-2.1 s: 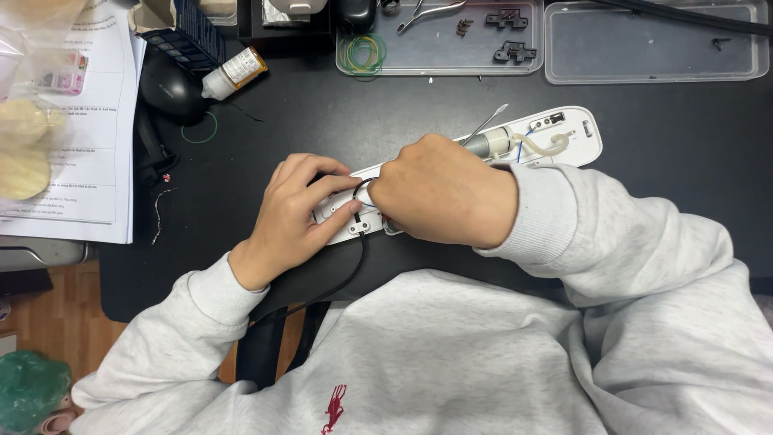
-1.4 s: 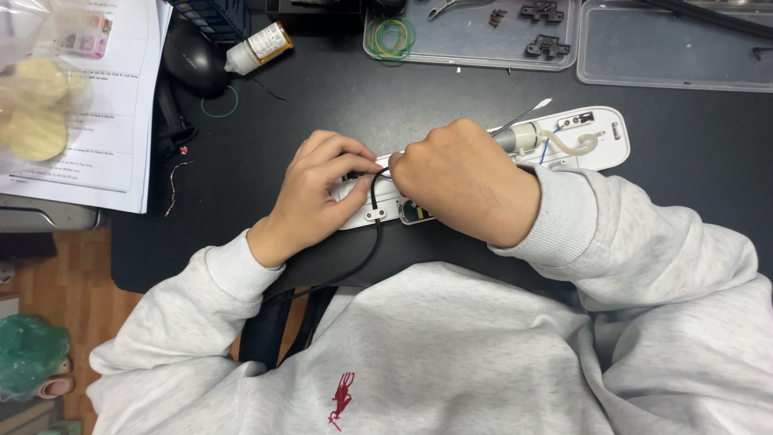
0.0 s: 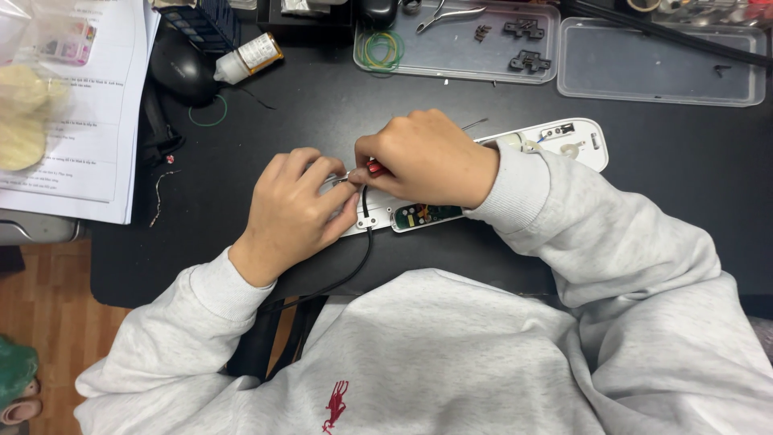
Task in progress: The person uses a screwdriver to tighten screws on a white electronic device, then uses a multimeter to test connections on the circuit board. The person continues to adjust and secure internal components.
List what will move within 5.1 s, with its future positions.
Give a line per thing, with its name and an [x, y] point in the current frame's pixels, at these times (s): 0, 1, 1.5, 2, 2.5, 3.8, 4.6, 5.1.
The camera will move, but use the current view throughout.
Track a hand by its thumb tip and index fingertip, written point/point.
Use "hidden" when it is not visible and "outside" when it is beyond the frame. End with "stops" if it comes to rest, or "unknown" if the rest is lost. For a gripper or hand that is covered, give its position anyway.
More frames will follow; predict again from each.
left hand: [354, 192]/[346, 193] [357, 191]/[351, 192] [383, 100]/[354, 114] [501, 78]/[486, 89] [469, 70]/[470, 67] [345, 148]/[334, 155] [342, 177]/[350, 176] [342, 186]/[350, 185]
right hand: [369, 172]/[374, 168] [371, 183]/[377, 171] [373, 190]/[382, 178] [371, 195]/[385, 184] [372, 198]/[382, 183] [379, 188]/[377, 169] [384, 184]/[378, 171] [383, 188]/[380, 176]

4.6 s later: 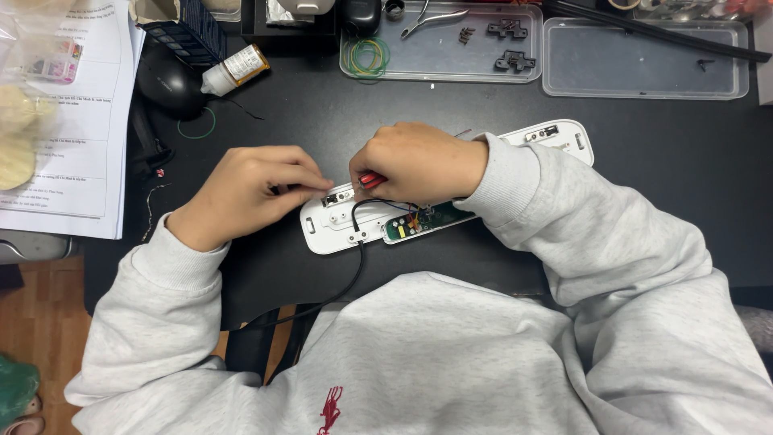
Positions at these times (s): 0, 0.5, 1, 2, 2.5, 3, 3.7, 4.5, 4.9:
small screw: [331, 188] [333, 197] [336, 197] [354, 197] [352, 196] [351, 196] [346, 195] hidden hidden
left hand: [324, 189]/[331, 188] [325, 198]/[332, 197] [334, 193]/[337, 192] [345, 198]/[350, 195] [345, 196]/[350, 194] [344, 197]/[346, 195] [334, 192]/[339, 194] [334, 194]/[338, 199] [343, 199]/[343, 198]

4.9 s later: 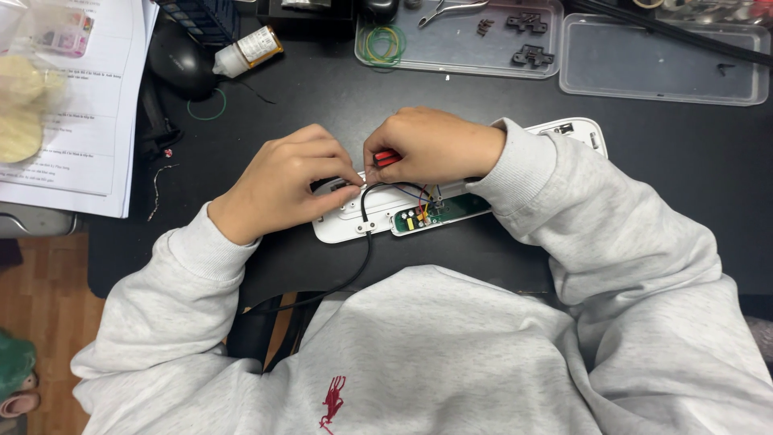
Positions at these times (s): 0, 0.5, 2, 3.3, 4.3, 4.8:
red-handled screwdriver: [385, 157] [383, 155] [353, 143] [350, 158] [354, 167] [350, 167]
left hand: [352, 187]/[353, 185] [355, 184]/[355, 182] [355, 190]/[352, 180] [359, 182]/[333, 190] [354, 188]/[354, 177] [353, 187]/[332, 185]
right hand: [374, 178]/[372, 170] [369, 178]/[370, 168] [347, 153]/[330, 140] [358, 157]/[324, 160] [373, 173]/[319, 175] [346, 176]/[324, 165]

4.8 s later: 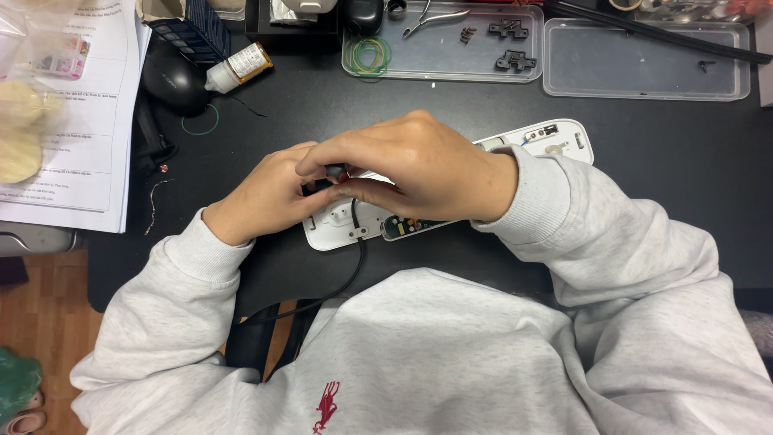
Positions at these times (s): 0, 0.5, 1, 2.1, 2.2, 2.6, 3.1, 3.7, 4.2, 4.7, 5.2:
left hand: [346, 193]/[326, 192] [345, 196]/[344, 188] [347, 191]/[352, 181] [337, 191]/[341, 182] [337, 191]/[338, 184] [335, 191]/[337, 188] [333, 191]/[330, 191] [335, 192]/[333, 192] [334, 192]/[338, 189] [334, 192]/[339, 184] [335, 192]/[341, 180]
right hand: [334, 181]/[311, 171] [331, 182]/[305, 171] [322, 187]/[304, 184] [335, 179]/[293, 175] stops

